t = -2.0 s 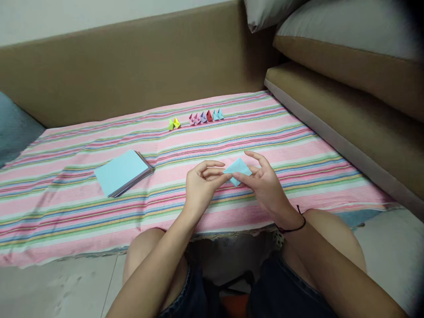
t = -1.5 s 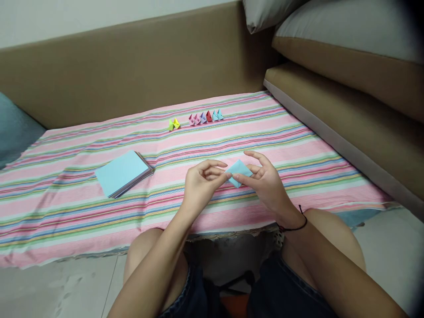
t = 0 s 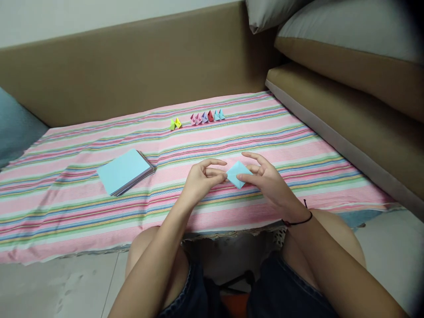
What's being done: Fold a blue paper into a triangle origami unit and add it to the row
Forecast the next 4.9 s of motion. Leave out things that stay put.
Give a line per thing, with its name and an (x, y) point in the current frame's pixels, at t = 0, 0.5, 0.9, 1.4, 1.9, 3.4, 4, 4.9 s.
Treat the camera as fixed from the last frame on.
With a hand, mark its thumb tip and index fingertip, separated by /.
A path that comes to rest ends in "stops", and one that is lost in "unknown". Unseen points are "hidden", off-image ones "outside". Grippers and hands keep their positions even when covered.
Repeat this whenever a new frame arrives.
left hand: (230, 177)/(226, 166) (232, 175)/(230, 169) (229, 168)/(227, 168) (230, 169)/(227, 168) (233, 175)/(229, 166) (232, 169)/(231, 163) (233, 174)/(230, 172) (237, 177)/(234, 177)
right hand: (238, 175)/(242, 154) (241, 172)/(242, 152) (243, 175)/(241, 164) (243, 178)/(240, 165) (244, 168)/(242, 167) (244, 167)/(243, 165) (241, 171)/(243, 170) (235, 174)/(235, 169)

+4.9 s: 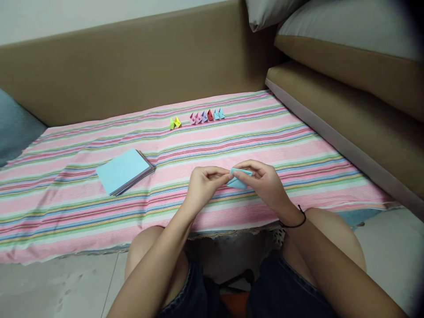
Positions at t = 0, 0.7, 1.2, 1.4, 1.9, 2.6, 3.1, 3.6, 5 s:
light blue folded origami paper: (238, 178) (240, 181) (239, 181) (236, 175) (233, 174) (231, 175) (228, 176) (222, 178) (223, 190)
left hand: (237, 176)/(234, 176) (243, 178)/(238, 177) (243, 179)/(238, 173) (238, 175)/(231, 170) (233, 175)/(228, 167) (233, 175)/(228, 169) (229, 173)/(225, 169) (226, 177)/(222, 172) (223, 189)/(223, 184)
right hand: (235, 173)/(235, 169) (240, 168)/(240, 169) (240, 168)/(239, 168) (236, 172)/(237, 167) (240, 172)/(236, 161) (231, 175)/(232, 167) (233, 175)/(230, 163) (224, 178)/(226, 168) (223, 186)/(225, 185)

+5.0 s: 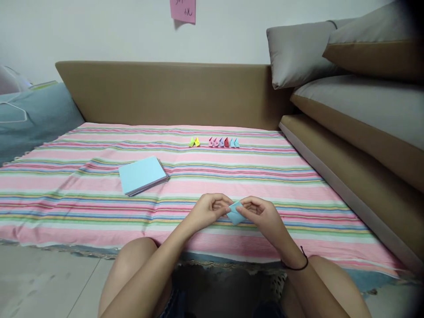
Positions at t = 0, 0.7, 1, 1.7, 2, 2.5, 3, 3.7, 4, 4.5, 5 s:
light blue folded origami paper: (235, 213) (238, 204) (235, 203) (232, 206) (239, 201) (239, 203) (241, 199) (241, 200) (239, 200) stops
left hand: (237, 212)/(236, 207) (231, 197)/(230, 198) (231, 196)/(232, 196) (232, 200)/(231, 193) (235, 204)/(230, 198) (235, 203)/(236, 202) (235, 203)/(233, 195) (234, 200)/(235, 200) (233, 201)/(230, 198) stops
right hand: (237, 209)/(237, 208) (240, 207)/(236, 205) (240, 212)/(228, 204) (235, 213)/(233, 203) (240, 206)/(240, 198) (240, 204)/(235, 202) (240, 204)/(238, 199) (240, 205)/(239, 201) (236, 210)/(236, 201) stops

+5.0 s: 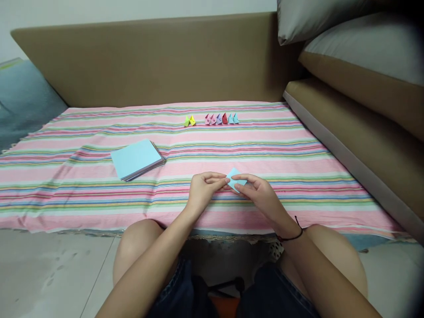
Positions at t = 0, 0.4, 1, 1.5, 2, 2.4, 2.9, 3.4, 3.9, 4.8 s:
light blue folded origami paper: (236, 180) (236, 180) (235, 179) (233, 181) (228, 179) (229, 175) (233, 174) (225, 182) (232, 181) (235, 176)
left hand: (231, 180)/(227, 178) (231, 181)/(226, 177) (234, 183)/(228, 175) (236, 186)/(229, 176) (230, 180)/(222, 172) (228, 174)/(222, 171) (228, 174)/(224, 181) (223, 175)/(220, 170) (231, 184)/(230, 173) (232, 181)/(231, 181)
right hand: (234, 185)/(232, 178) (235, 186)/(231, 178) (233, 187)/(233, 175) (232, 189)/(236, 167) (236, 181)/(235, 170) (229, 188)/(231, 193) (231, 185)/(232, 191) (229, 195)/(231, 174) (240, 186)/(231, 180) (243, 181)/(243, 179)

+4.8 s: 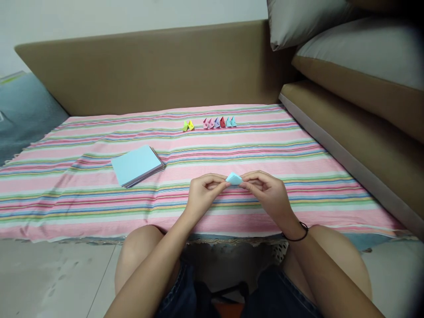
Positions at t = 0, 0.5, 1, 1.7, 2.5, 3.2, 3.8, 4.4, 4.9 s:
light blue folded origami paper: (234, 179) (234, 179) (235, 178) (236, 181) (240, 188) (239, 187) (238, 193) (233, 187) (231, 186)
left hand: (231, 184)/(230, 184) (231, 183)/(230, 181) (230, 182)/(229, 180) (231, 184)/(232, 180) (237, 189)/(235, 181) (233, 185)/(236, 182) (241, 198)/(237, 190) (237, 193)/(231, 193) (237, 191)/(228, 189)
right hand: (242, 185)/(242, 182) (241, 184)/(244, 184) (243, 183)/(245, 182) (242, 184)/(245, 185) (240, 184)/(240, 186) (240, 180)/(240, 181) (235, 187)/(235, 189) (232, 194)/(237, 192) (236, 187)/(236, 194)

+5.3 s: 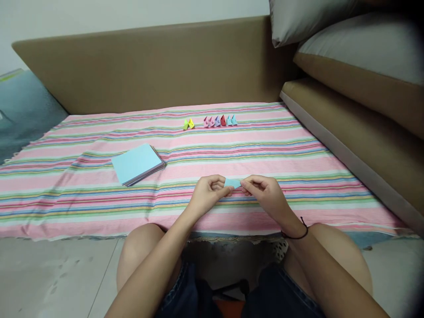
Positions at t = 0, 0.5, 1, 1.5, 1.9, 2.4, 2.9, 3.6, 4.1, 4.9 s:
left hand: (239, 189)/(230, 187) (238, 192)/(233, 187) (237, 192)/(232, 188) (234, 189)/(231, 189) (232, 184)/(229, 186) (230, 183)/(229, 186) (229, 180)/(228, 183) (231, 181)/(231, 178) (236, 183)/(233, 177) (229, 187)/(234, 174)
right hand: (241, 182)/(242, 190) (236, 187)/(238, 190) (238, 185)/(238, 190) (236, 189)/(240, 197) (234, 189)/(237, 197) (239, 181)/(238, 195) (231, 186)/(235, 200) (237, 184)/(231, 176) (237, 184)/(232, 175) (240, 187)/(232, 179)

